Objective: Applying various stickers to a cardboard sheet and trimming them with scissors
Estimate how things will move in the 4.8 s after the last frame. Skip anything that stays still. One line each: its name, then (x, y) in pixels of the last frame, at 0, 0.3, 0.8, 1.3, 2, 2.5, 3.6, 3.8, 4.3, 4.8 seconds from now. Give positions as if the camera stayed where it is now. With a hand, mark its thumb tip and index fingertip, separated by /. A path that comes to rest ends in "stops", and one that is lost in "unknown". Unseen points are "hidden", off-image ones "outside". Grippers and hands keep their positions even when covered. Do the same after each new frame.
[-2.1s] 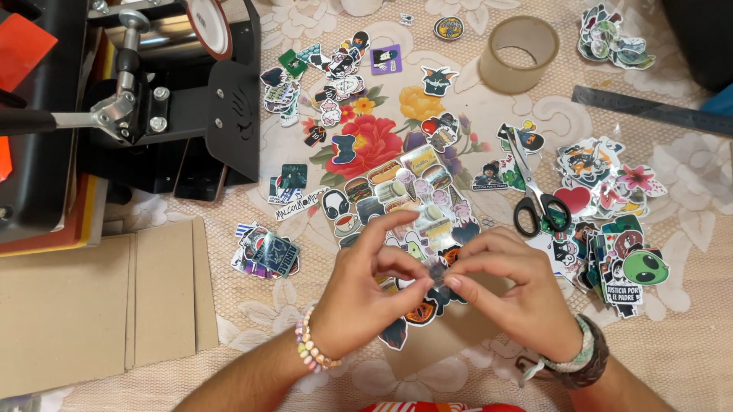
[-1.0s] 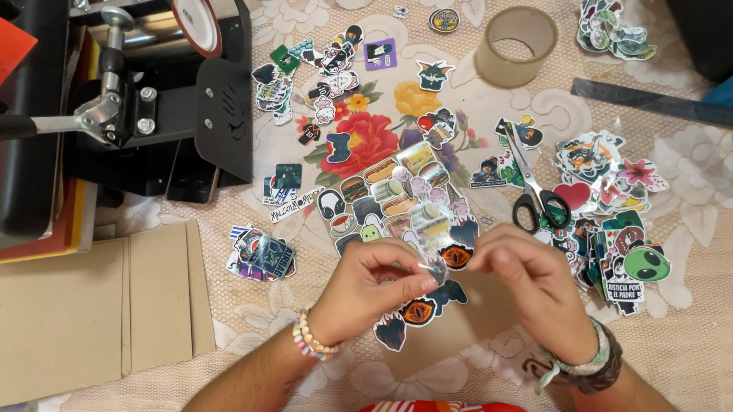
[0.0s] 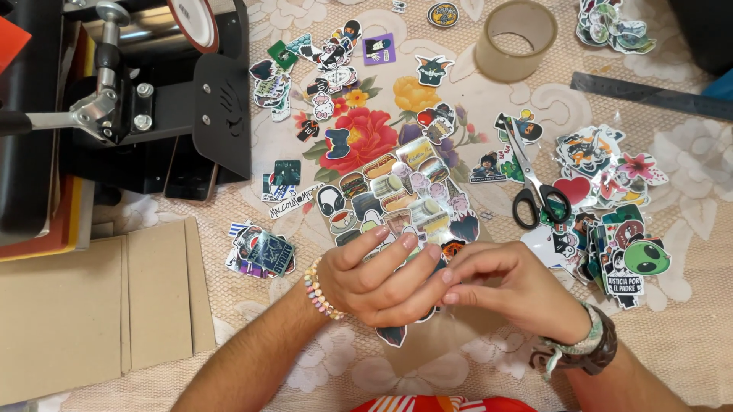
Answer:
piece of clear tape: (443, 278) (441, 273) (442, 244) (432, 239) (431, 240) (430, 244) (423, 247) stops
left hand: (442, 282)/(444, 274) (435, 284)/(437, 267) (407, 260)/(413, 251) (405, 260)/(412, 256) (398, 248)/(405, 250) (403, 267)/(409, 258) (408, 252)/(407, 247) (407, 249)/(398, 208) (411, 248)/(415, 236) (408, 253)/(411, 240)
right hand: (445, 299)/(443, 291) (443, 276)/(448, 289) (456, 253)/(465, 253) (444, 252)/(450, 237) (441, 245)/(441, 238) (438, 252)/(438, 243) (433, 264)/(437, 246) (433, 260)/(435, 250) (443, 245)/(439, 247) (448, 263)/(441, 262)

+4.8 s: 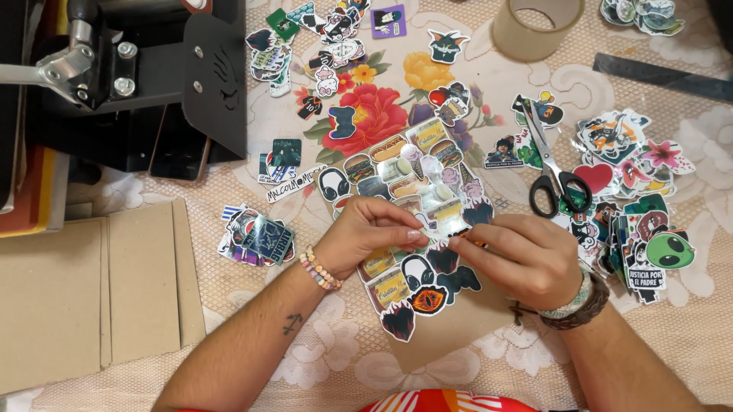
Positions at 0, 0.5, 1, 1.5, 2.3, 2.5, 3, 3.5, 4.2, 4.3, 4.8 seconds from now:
black-handled scissors: (551, 168) (551, 168) (551, 168) (551, 168) (551, 168) (551, 168) (543, 161) (530, 167) (533, 212) (503, 248) (483, 249)
piece of clear tape: (438, 235) (438, 241) (442, 235) (441, 232) (444, 232) (441, 233) (428, 210) (424, 206) (458, 193) (462, 191) (475, 205)
left hand: (419, 239)/(422, 226) (414, 242)/(420, 231) (428, 242)/(420, 228) (425, 235)/(415, 221) (436, 246)/(425, 193) (434, 240)/(434, 228) (416, 221)/(415, 209) (409, 220)/(408, 197) (446, 198)/(446, 185) (453, 201)/(449, 184) (466, 208)/(465, 198)
right hand: (467, 248)/(458, 248) (473, 252)/(459, 250) (458, 239)/(460, 236) (455, 241)/(457, 235) (454, 234)/(453, 228) (450, 243)/(450, 230) (543, 198)/(556, 185) (538, 188)/(552, 159) (465, 243)/(495, 206) (457, 278)/(474, 247) (440, 268)/(461, 252)

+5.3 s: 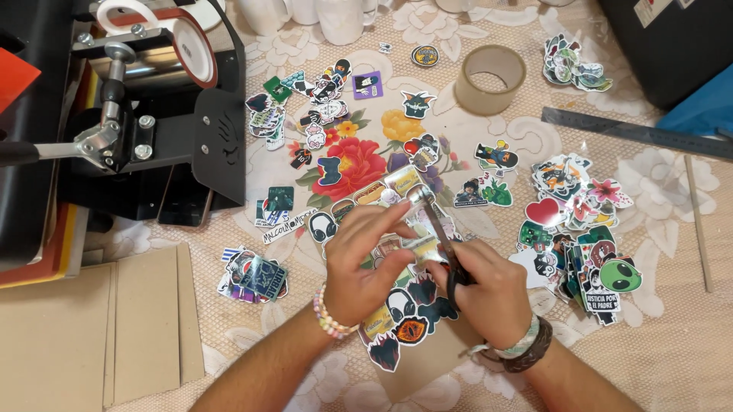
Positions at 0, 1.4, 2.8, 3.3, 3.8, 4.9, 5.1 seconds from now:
black-handled scissors: (444, 243) hidden (494, 204) stops
dark blue game controller sticker: (329, 171) (314, 170) (411, 292) (411, 302) (438, 294) (455, 282) (454, 282)
left hand: (412, 254)/(407, 205) (386, 226)/(383, 201) (397, 378)/(378, 391) (408, 353)/(394, 387) (429, 280)/(367, 240) (423, 302)/(438, 258) (423, 301)/(440, 260)
right hand: (427, 262)/(447, 259) (339, 175)/(338, 152) (461, 322)/(449, 308) (458, 338)/(445, 323) (470, 290)/(468, 278) (464, 282)/(458, 251) (464, 283)/(458, 252)

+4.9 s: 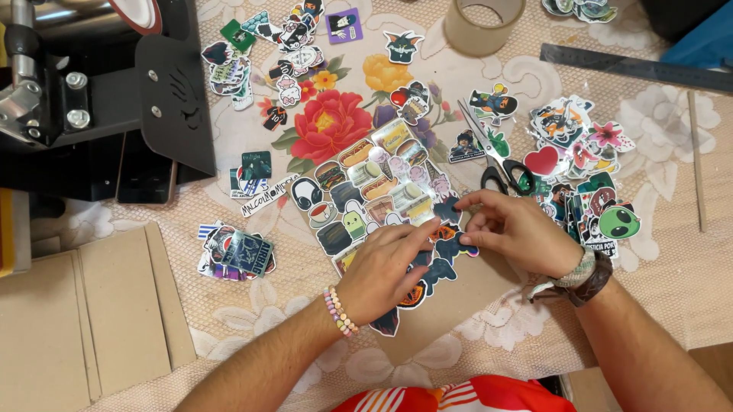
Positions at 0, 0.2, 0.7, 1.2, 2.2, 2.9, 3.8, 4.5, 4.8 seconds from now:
black-handled scissors: (494, 157) (494, 157) (494, 157) (494, 157) (479, 157) (413, 255) (413, 215) (388, 237) (442, 182)
piece of clear tape: hidden hidden hidden hidden (388, 207) (395, 213) (375, 194) (372, 204) hidden
left hand: (422, 266)/(436, 219) (421, 265)/(439, 222) (424, 262)/(451, 229) (426, 262)/(450, 225) (377, 215)/(380, 204) (385, 223)/(393, 206) (375, 215)/(366, 187) (375, 209)/(349, 171) (368, 207)/(344, 174)
right hand: (463, 242)/(456, 210) (463, 243)/(455, 211) (464, 245)/(454, 212) (453, 256)/(456, 209) (485, 189)/(493, 148) (408, 289)/(419, 263) (463, 252)/(440, 227) (443, 241)/(428, 226) (476, 199)/(475, 164)

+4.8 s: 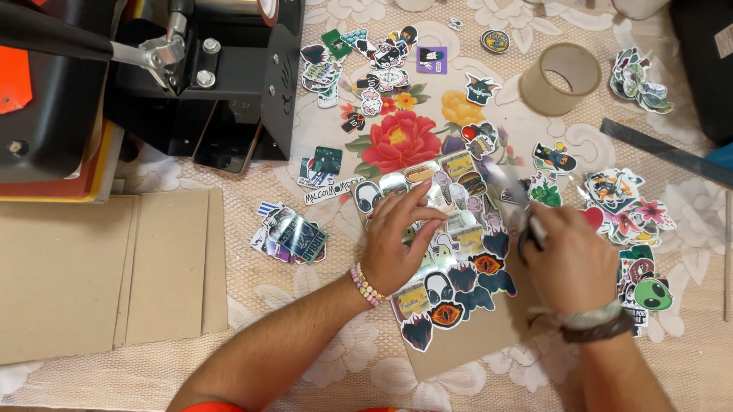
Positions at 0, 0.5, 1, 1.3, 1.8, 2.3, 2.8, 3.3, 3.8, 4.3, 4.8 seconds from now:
black-handled scissors: (521, 212) (538, 185) stops
black and white headphones sticker: hidden hidden hidden hidden hidden (314, 81) (314, 81) (320, 76) (323, 57) (518, 267) (555, 325)
white oblong cartoon sticker: (389, 80) (389, 80) (394, 84) (437, 78) (407, 74) (436, 96) stops
left hand: (438, 220)/(429, 185) (450, 235)/(451, 198) (450, 244)/(448, 214) (448, 239)/(446, 211) (445, 242)/(440, 215) (440, 246)/(432, 226) (440, 251)/(430, 235) (442, 248)/(419, 237) (439, 248)/(417, 230) (473, 269)/(466, 282) (514, 376)/outside
right hand: (528, 238)/(532, 206) (462, 121)/(455, 110) (382, 80)/(396, 60) (432, 77)/(438, 66) (394, 73)/(383, 64) (339, 102)/(336, 91) (323, 101)/(310, 83) (323, 85)/(329, 67) (332, 56)/(333, 54) (542, 284)/(526, 279) (546, 345)/(538, 341)

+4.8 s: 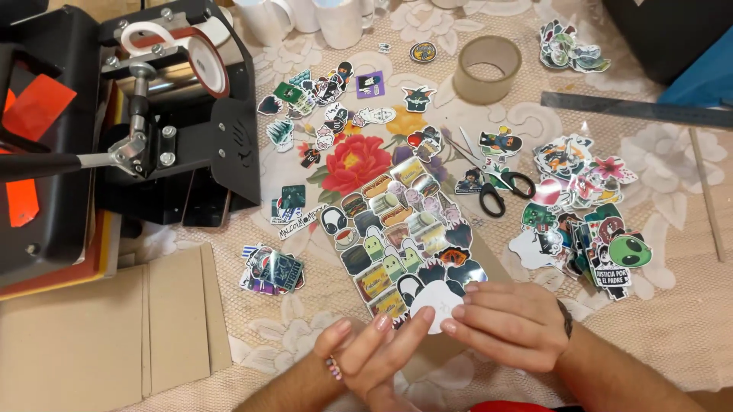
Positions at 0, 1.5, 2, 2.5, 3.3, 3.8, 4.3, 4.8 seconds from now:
black and white headphones sticker: (436, 306) (424, 342) (406, 358) (403, 360) (415, 362) (401, 362) stops
left hand: (418, 358)/(404, 408) (379, 368)/(379, 326) (374, 375)/(381, 337) (375, 374)/(383, 338) (374, 347)/(380, 321) (372, 367)/(391, 353) (374, 365)/(392, 347) (366, 357)/(382, 338)
right hand: (459, 325)/(450, 323) (437, 344)/(435, 323) (420, 360)/(420, 345) (416, 361)/(416, 345) (426, 363)/(420, 347) (419, 363)/(418, 345) stops

